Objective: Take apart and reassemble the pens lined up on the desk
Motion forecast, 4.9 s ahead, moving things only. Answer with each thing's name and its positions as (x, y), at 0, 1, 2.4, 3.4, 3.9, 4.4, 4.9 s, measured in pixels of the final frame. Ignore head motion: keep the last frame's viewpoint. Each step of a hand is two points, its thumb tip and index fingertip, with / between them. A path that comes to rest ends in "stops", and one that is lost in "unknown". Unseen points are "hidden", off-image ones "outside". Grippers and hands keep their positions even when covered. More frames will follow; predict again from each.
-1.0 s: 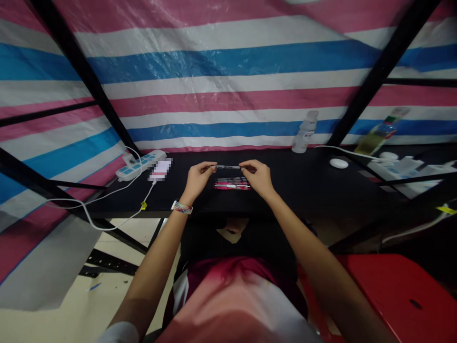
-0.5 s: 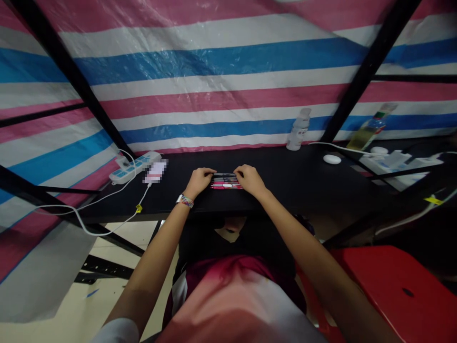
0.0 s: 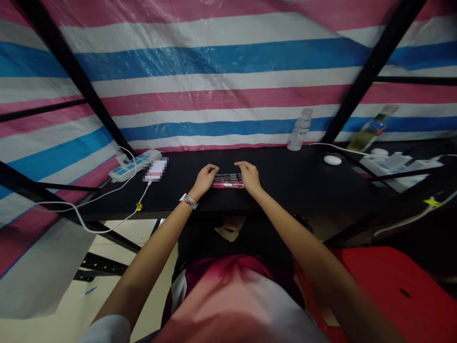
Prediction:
left hand: (217, 169)/(220, 170) (215, 169)/(218, 171) (222, 189)/(223, 188) (220, 185)/(217, 180) (210, 179)/(209, 179) stops
right hand: (241, 163)/(233, 165) (226, 188)/(224, 189) (241, 184)/(240, 181) (241, 182)/(240, 180) (247, 180)/(245, 178) (248, 181)/(247, 177) (250, 179)/(250, 176)

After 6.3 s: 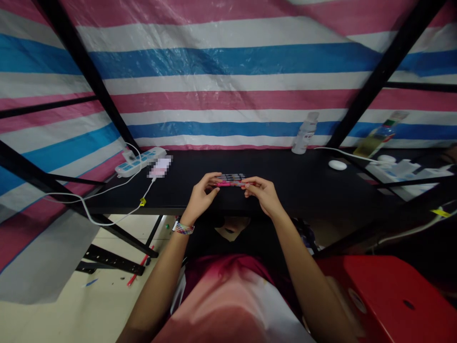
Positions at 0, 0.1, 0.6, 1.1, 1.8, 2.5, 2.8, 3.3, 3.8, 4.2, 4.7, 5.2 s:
pink pen: (231, 184) (231, 184) (231, 183) (231, 183) (231, 181) (232, 181) (231, 181) (231, 181) (231, 181) (231, 181) (231, 181) (234, 159)
left hand: (223, 186)/(222, 175) (223, 186)/(222, 175) (220, 182)/(221, 180) (220, 184)/(220, 182) (219, 184)/(219, 181) (218, 183)/(218, 180) (219, 183)/(218, 181) (218, 183)/(218, 181) (219, 184)/(218, 181) (218, 184)/(218, 181) (218, 182)/(217, 179) (219, 159)/(220, 157)
right hand: (244, 184)/(242, 181) (244, 185)/(242, 181) (243, 184)/(242, 180) (251, 179)/(243, 178) (253, 179)/(249, 177) (252, 180)/(250, 178) (254, 179)/(250, 176) (256, 178)/(250, 175) (252, 180)/(250, 174) (251, 179)/(250, 175) (252, 178)/(248, 173) (251, 159)/(251, 155)

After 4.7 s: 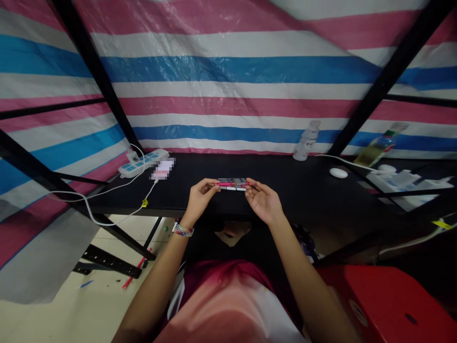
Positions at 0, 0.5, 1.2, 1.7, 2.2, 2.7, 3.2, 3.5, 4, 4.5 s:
pink pen: (233, 185) (237, 164) (233, 170) (234, 174) stops
white pen with gray grip: (232, 189) (232, 189) (232, 189) (232, 189) (232, 189) (232, 189) (231, 189) (231, 191) (231, 185) (234, 168)
left hand: (220, 186)/(220, 183) (223, 163)/(223, 162) (222, 169)/(223, 171) (227, 173)/(225, 175) (226, 176)/(223, 177) (225, 174)/(224, 177) (226, 173)/(224, 176) (226, 173)/(224, 176) (229, 165)/(227, 172) (227, 163)/(228, 165)
right hand: (254, 183)/(250, 178) (253, 164)/(254, 160) (244, 170)/(239, 169) (244, 174)/(239, 174) (244, 173)/(238, 173) (243, 172)/(239, 175) (232, 183)/(236, 187) (232, 188)/(233, 189) (232, 182)/(232, 183) (241, 163)/(241, 166)

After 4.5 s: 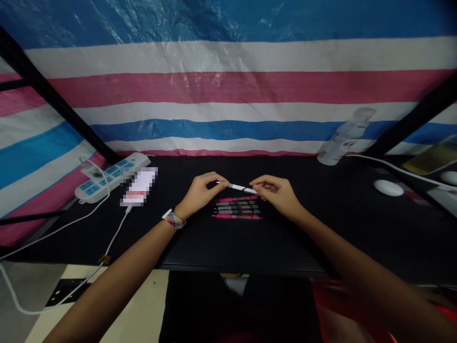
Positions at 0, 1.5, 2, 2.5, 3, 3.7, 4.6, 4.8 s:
white pen with gray grip: (239, 188) (240, 180) (239, 177) (245, 173) (245, 173) (248, 175) stops
left hand: (228, 183)/(229, 185) (225, 179)/(221, 186) (221, 173)/(217, 187) (219, 174)/(216, 171) (216, 166)/(214, 179) (215, 165)/(212, 184) stops
right hand: (250, 186)/(250, 186) (255, 180)/(255, 178) (258, 178)/(258, 176) (267, 171)/(267, 172) stops

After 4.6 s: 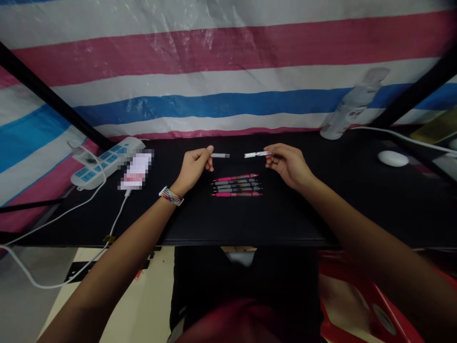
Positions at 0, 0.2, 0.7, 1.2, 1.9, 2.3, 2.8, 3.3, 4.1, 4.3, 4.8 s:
white pen with gray grip: (246, 155) (245, 155) (243, 156) (237, 159) (236, 158) (237, 157) stops
left hand: (215, 144)/(212, 165) (215, 144)/(212, 165) (216, 144)/(212, 164) (221, 149)/(216, 167) (219, 149)/(224, 157) (224, 156)/(225, 148) (225, 158)/(221, 161) (223, 154)/(223, 161) (222, 155)/(222, 164) stops
right hand: (268, 150)/(267, 150) (267, 149)/(267, 150) (264, 150)/(266, 151) (256, 155)/(261, 153) (254, 157)/(258, 154) (255, 157)/(259, 154) (255, 156)/(259, 153) (255, 156)/(257, 153) (264, 149)/(255, 145) (265, 151)/(256, 147) (264, 151)/(257, 148)

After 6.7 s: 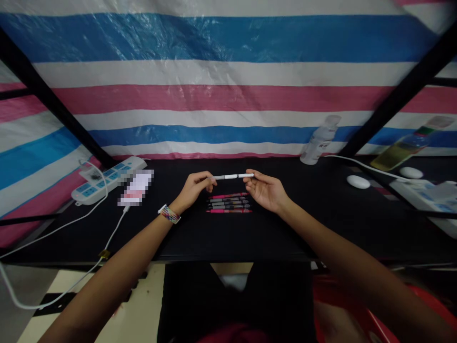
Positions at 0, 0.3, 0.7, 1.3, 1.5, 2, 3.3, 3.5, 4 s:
white pen with gray grip: (233, 176) (234, 176) (228, 181) (229, 192) stops
pink pen: (229, 211) (229, 211) (229, 211) (229, 211) (229, 211) (227, 211) (236, 185) (236, 187) (231, 182)
left hand: (216, 178)/(216, 186) (217, 178)/(216, 186) (218, 181)/(217, 184) (217, 191)/(219, 194) (217, 191)/(219, 194) (216, 191)/(221, 192) (225, 188)/(221, 188) (225, 187)/(224, 185) (215, 173)/(212, 192)
right hand: (252, 175)/(246, 171) (254, 171)/(247, 169) (241, 181)/(238, 180) (240, 190)/(235, 191) (239, 193)/(235, 196) (229, 216)/(226, 220) (238, 186)/(236, 187) (236, 186)/(235, 187) (241, 182)/(240, 178)

